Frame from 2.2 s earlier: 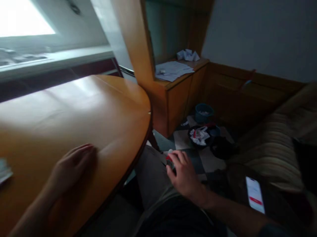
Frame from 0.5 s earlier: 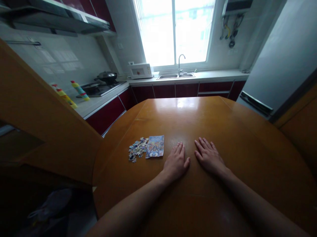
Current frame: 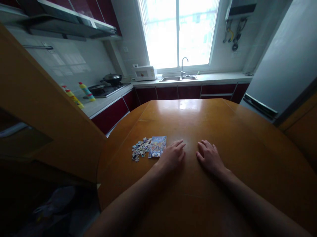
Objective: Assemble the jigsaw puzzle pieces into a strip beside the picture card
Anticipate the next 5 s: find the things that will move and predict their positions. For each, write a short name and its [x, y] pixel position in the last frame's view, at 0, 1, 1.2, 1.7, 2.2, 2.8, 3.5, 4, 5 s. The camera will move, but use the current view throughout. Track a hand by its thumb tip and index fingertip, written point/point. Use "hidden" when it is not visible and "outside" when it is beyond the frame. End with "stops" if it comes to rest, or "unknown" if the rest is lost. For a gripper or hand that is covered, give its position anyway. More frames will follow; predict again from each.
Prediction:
picture card: [158, 147] [186, 138] [189, 139] [190, 138] stops
pile of jigsaw pieces: [141, 149] [158, 150] [172, 157] [195, 177] [192, 170] stops
left hand: [183, 150]/[186, 144] [162, 152]/[164, 143] [175, 160]/[178, 149] [207, 172]/[213, 162] [188, 143]/[191, 143] [190, 159]/[188, 158] [189, 156]/[191, 159] [188, 155]/[190, 156] [190, 154]/[191, 154]
right hand: [197, 151]/[197, 143] [190, 146]/[187, 141] [194, 147]/[190, 141] [199, 139]/[195, 135] [196, 143]/[192, 140] [195, 155]/[195, 156] [198, 158]/[196, 159] [203, 149]/[205, 153] [196, 152]/[197, 157]

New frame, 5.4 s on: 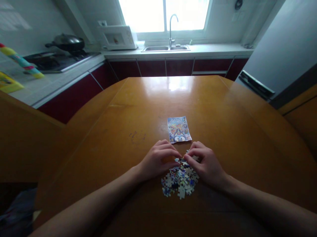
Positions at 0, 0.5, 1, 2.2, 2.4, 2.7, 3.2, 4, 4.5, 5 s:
light blue jigsaw piece: hidden hidden hidden hidden hidden hidden hidden [188, 150] [188, 149] [198, 147]
left hand: [181, 165]/[181, 159] [177, 155]/[178, 154] [169, 151]/[176, 154] [169, 144]/[174, 144] [169, 143]/[174, 143] [166, 143]/[170, 144] [166, 142]/[170, 143] [166, 142]/[170, 143] [167, 142]/[170, 143] [175, 159]/[179, 160]
right hand: [185, 156]/[186, 164] [188, 156]/[189, 161] [192, 153]/[191, 159] [187, 161]/[185, 163] [188, 159]/[187, 161] [193, 150]/[190, 152] [194, 150]/[193, 153] [192, 152]/[188, 154] [190, 150]/[191, 154] [197, 143]/[197, 146]

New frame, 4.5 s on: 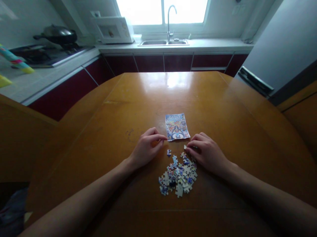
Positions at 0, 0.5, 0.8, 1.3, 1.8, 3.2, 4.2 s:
light blue jigsaw piece: [186, 147] [196, 145] stops
left hand: [164, 140]/[168, 141] [173, 158]/[176, 158] [173, 160]/[176, 160] [171, 153]/[174, 154] [170, 151]/[174, 152] [177, 181]/[181, 170] [174, 177]/[175, 172]
right hand: [188, 148]/[189, 152] [195, 141]/[196, 144] [196, 156]/[199, 160] [203, 148]/[205, 152] [196, 157]/[200, 163] [189, 172]/[188, 175] [202, 141]/[202, 142]

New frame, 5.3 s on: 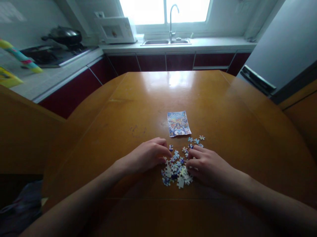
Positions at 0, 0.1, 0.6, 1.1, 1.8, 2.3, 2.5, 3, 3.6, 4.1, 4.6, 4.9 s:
left hand: [166, 160]/[171, 160] [166, 158]/[169, 156] [160, 163]/[159, 160] [162, 164]/[163, 161] [164, 157]/[163, 160] [165, 164]/[166, 168] [167, 168]/[168, 171] [168, 170]/[169, 172] [169, 172]/[168, 172] [167, 169]/[165, 170] [168, 172]/[168, 172] [169, 173]/[169, 172]
right hand: [188, 167]/[190, 171] [188, 168]/[192, 173] [208, 142]/[209, 147] [208, 139]/[211, 143] [200, 143]/[201, 147] [191, 183]/[188, 181] [189, 180]/[188, 180] [189, 180]/[188, 178] [176, 180]/[175, 177] [175, 176]/[175, 177] [179, 177]/[178, 179] [192, 163]/[193, 168]

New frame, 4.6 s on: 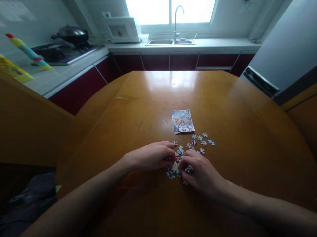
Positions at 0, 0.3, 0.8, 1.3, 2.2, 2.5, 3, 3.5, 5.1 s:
dark jigsaw piece: hidden [200, 159] [210, 162] [211, 163] [211, 163] [211, 163] [211, 163] [211, 163] hidden
left hand: [173, 165]/[172, 165] [174, 166]/[173, 166] [173, 167]/[173, 170] [183, 196]/[183, 196] [185, 179]/[184, 179] [184, 181]/[182, 181] [178, 182]/[179, 180] [173, 184]/[176, 182] unknown
right hand: [183, 170]/[182, 172] [195, 157]/[197, 161] [218, 170]/[216, 174] [217, 185]/[212, 188] [202, 180]/[202, 184] [203, 181]/[205, 188] [196, 177]/[194, 181] [188, 178]/[188, 181] [206, 164]/[203, 165]

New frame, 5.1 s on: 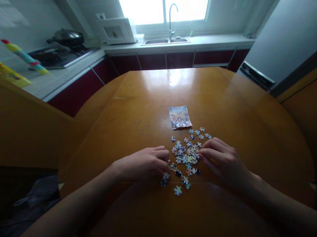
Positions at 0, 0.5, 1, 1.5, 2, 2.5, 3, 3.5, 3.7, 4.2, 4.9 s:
right hand: [202, 155]/[200, 157] [204, 149]/[198, 149] [209, 151]/[199, 152] [211, 152]/[201, 154] [209, 148]/[200, 148] [207, 150]/[200, 153] [198, 153]/[192, 148] [199, 150]/[193, 147] [199, 151]/[193, 149] [201, 149]/[197, 150] [200, 154]/[194, 154]

